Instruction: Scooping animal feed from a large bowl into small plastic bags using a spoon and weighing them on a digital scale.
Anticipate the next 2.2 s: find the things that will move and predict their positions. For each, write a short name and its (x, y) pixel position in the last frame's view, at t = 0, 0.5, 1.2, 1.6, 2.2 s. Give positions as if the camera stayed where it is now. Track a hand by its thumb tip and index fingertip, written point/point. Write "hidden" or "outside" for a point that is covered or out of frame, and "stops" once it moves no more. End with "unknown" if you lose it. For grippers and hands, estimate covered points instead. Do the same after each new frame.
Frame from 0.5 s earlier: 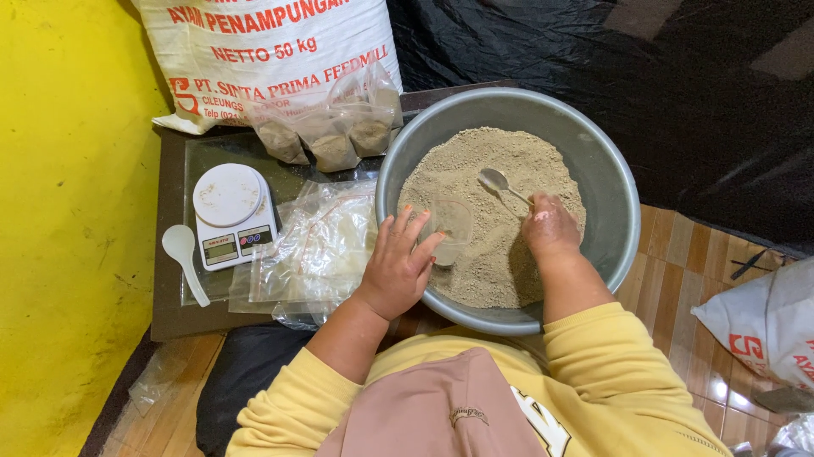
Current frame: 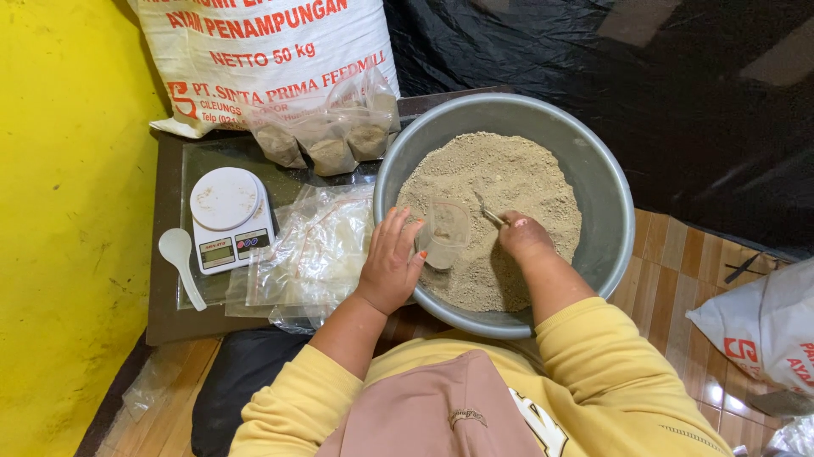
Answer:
metal spoon: (492, 216) (504, 204) (470, 219) (455, 218) (454, 235)
left hand: (422, 251)/(421, 222) (419, 254)/(420, 222) (431, 233)/(431, 231) (430, 237)/(431, 237) (419, 252)/(416, 251)
right hand: (505, 232)/(496, 226) (522, 225)/(515, 218) (517, 239)/(505, 235) (478, 224)/(475, 225) (481, 228)/(486, 226)

